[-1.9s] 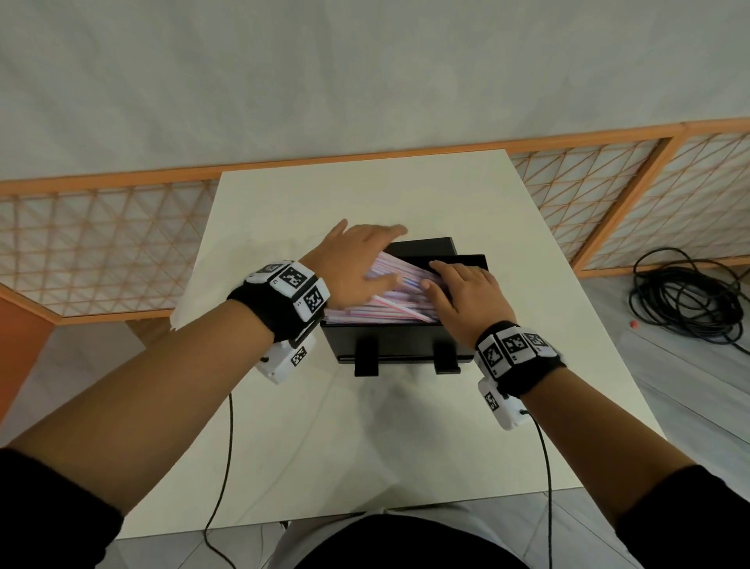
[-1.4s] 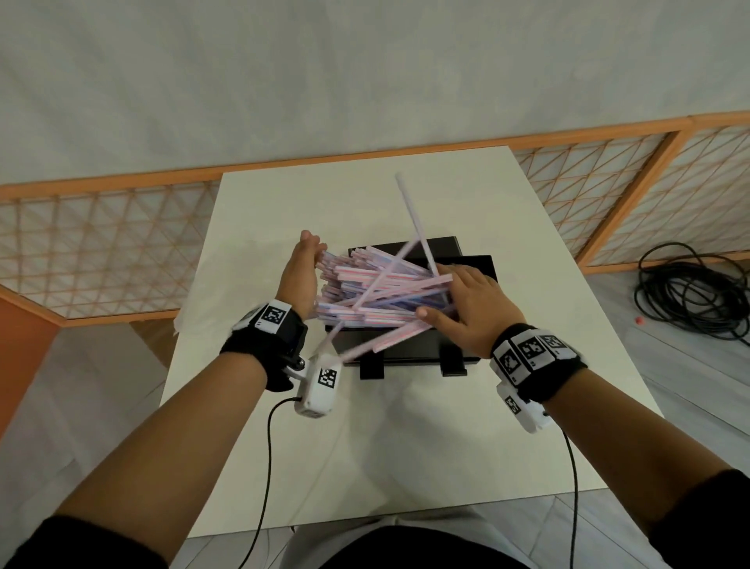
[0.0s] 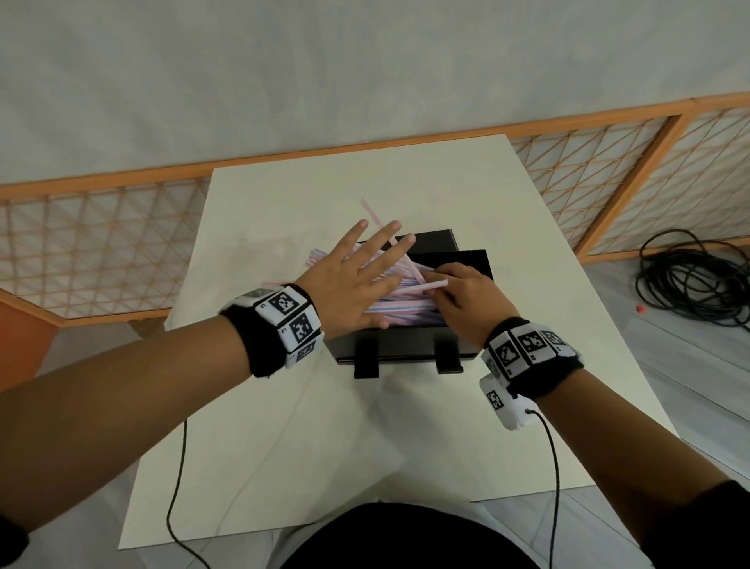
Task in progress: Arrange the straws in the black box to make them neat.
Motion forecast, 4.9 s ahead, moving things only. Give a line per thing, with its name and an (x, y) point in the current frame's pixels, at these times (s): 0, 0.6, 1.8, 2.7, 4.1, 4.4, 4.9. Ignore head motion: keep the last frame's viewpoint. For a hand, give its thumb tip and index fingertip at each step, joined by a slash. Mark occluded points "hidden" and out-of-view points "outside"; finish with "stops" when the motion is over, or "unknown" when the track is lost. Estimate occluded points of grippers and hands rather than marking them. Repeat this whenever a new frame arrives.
bundle of pink and blue straws: (393, 290) (371, 272) (389, 289) (389, 296) (401, 300) (412, 302) (405, 296)
left hand: (389, 321)/(391, 274) (403, 314)/(435, 286) (400, 320)/(379, 225) (393, 287)/(356, 210) (391, 345)/(399, 249) (389, 350)/(404, 261) (374, 349)/(396, 256)
right hand: (433, 290)/(418, 279) (418, 312)/(419, 260) (412, 316)/(418, 260) (427, 326)/(426, 271) (424, 312)/(423, 267) (439, 305)/(437, 275) (417, 359)/(419, 331)

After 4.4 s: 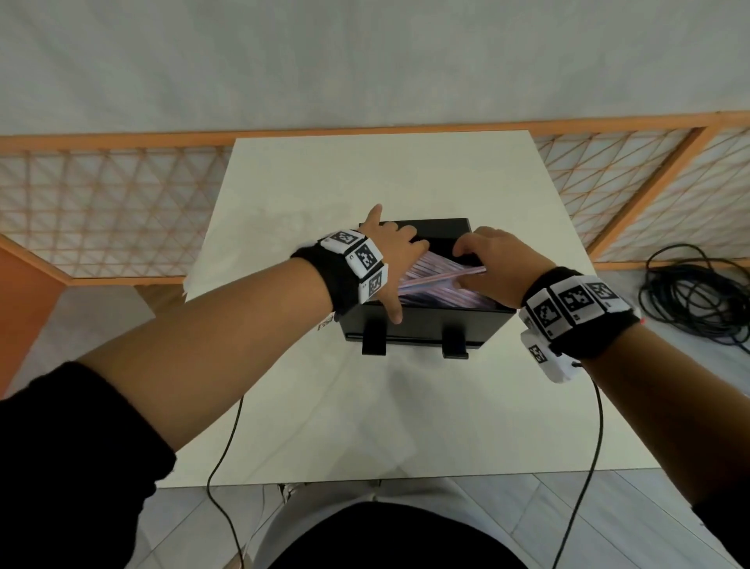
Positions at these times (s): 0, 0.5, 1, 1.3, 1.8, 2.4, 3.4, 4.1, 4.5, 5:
bundle of pink and blue straws: (429, 279) (423, 273) (425, 267) (420, 271) (417, 271) (417, 270) (419, 266) (407, 277) stops
black box: (422, 310) (419, 305) (416, 301) (413, 304) (408, 307) (412, 308) (414, 309) (401, 319) (399, 320) (395, 323)
left hand: (404, 322)/(424, 239) (388, 321)/(417, 234) (380, 321)/(408, 229) (367, 320)/(404, 231) (364, 322)/(401, 232) (373, 319)/(402, 225) (393, 306)/(403, 227) (382, 323)/(397, 238) stops
right hand: (455, 284)/(456, 255) (430, 333)/(433, 307) (425, 336)/(426, 290) (416, 336)/(421, 296) (398, 331)/(402, 285) (419, 328)/(417, 281) (442, 298)/(449, 291) (404, 315)/(405, 295) (410, 315)/(405, 299) (413, 320)/(413, 310)

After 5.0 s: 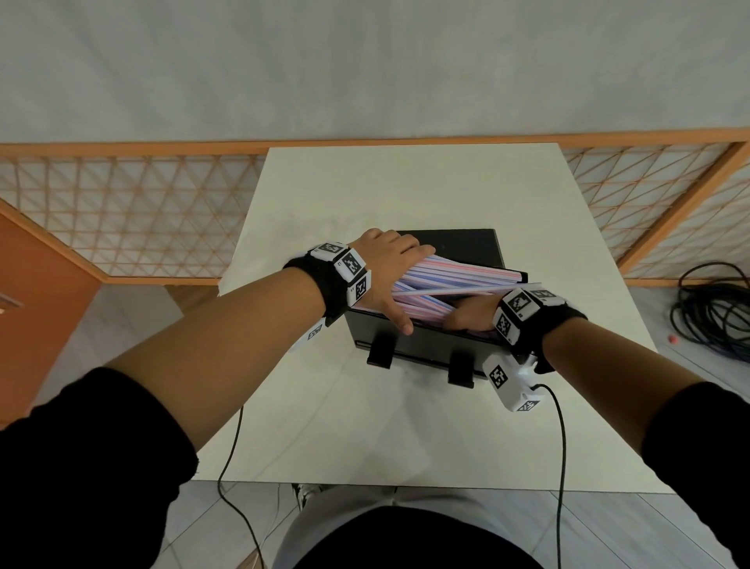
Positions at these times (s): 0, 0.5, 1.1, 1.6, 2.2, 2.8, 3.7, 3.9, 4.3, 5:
bundle of pink and blue straws: (434, 286) (439, 285) (457, 276) (463, 276) (468, 280) (466, 272) (441, 273) (438, 282) (435, 282) (427, 276)
black box: (429, 328) (428, 328) (454, 319) (458, 307) stops
left hand: (413, 331)/(426, 246) (418, 330)/(428, 244) (430, 323)/(440, 236) (422, 321)/(439, 238) (430, 321)/(439, 243) (424, 308)/(430, 236) (409, 303)/(419, 239) (413, 302)/(431, 253) (426, 306)/(437, 252) (394, 231)/(393, 235)
right hand: (440, 328)/(440, 318) (443, 331)/(446, 315) (470, 321)/(472, 296) (470, 318)/(476, 311) (547, 267)/(525, 278) (568, 217)/(543, 225) (485, 265)/(485, 261) (486, 265)/(500, 242) (460, 287)/(465, 260) (454, 298)/(465, 252)

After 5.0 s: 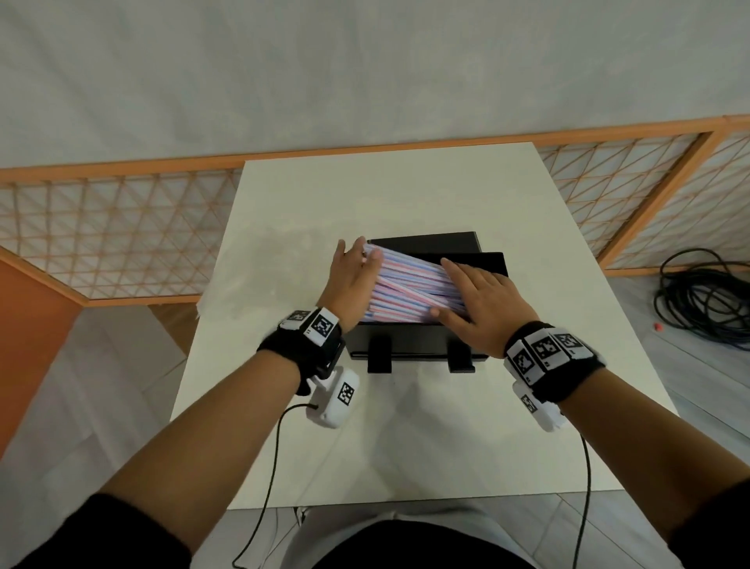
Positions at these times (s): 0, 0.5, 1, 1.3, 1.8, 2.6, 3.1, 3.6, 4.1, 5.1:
bundle of pink and blue straws: (408, 286) (418, 288) (419, 288) (417, 285) (415, 286) (423, 285) (429, 281) (427, 285) (426, 289) (426, 273)
black box: (420, 324) (420, 324) (420, 324) (420, 324) (420, 324) (420, 324) (420, 324) (416, 338) (403, 344) (426, 333)
left hand: (371, 243)/(371, 246) (417, 308)/(406, 227) (393, 307)/(400, 263) (383, 287)/(399, 256) (377, 289)/(387, 252) (408, 343)/(415, 250) (402, 341)/(417, 255) (395, 347)/(420, 254) (385, 346)/(420, 256) (417, 331)/(408, 247)
right hand: (434, 308)/(445, 260) (460, 314)/(453, 253) (453, 311)/(442, 271) (455, 303)/(441, 262) (447, 307)/(441, 261) (442, 312)/(437, 295) (439, 318)/(438, 310) (433, 324)/(434, 301) (423, 325)/(440, 330) (443, 291)/(446, 280)

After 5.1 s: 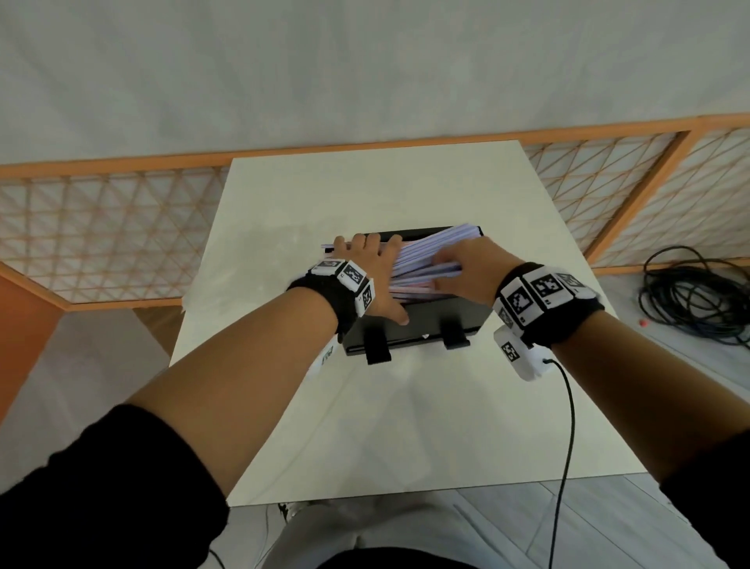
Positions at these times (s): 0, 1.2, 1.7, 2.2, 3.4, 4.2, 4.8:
bundle of pink and blue straws: (414, 262) (417, 256) (416, 256) (415, 256) (412, 259) (391, 265) (419, 264)
black box: (410, 302) (421, 280) (420, 281) (419, 282) (409, 295) (403, 295) (408, 304)
left hand: (406, 320)/(396, 237) (416, 302)/(399, 233) (414, 300)/(399, 233) (413, 302)/(399, 232) (407, 306)/(405, 241) (355, 232)/(337, 225) (407, 324)/(407, 235)
right hand: (431, 279)/(434, 269) (424, 319)/(420, 316) unknown

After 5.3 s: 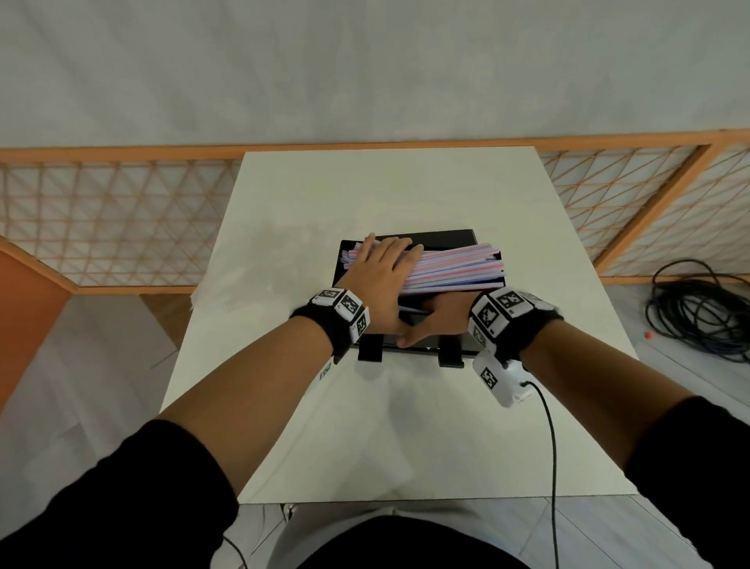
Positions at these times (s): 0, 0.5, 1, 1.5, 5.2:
black box: (417, 312) (418, 313) (418, 315) (418, 315) (420, 296)
left hand: (411, 331)/(417, 246) (413, 331)/(416, 248) (408, 335)/(418, 252) (410, 335)/(419, 250) (426, 319)/(409, 255)
right hand: (395, 343)/(398, 298) (392, 319)/(395, 293) (398, 303)/(393, 285) (396, 309)/(390, 293) (431, 326)/(416, 328)

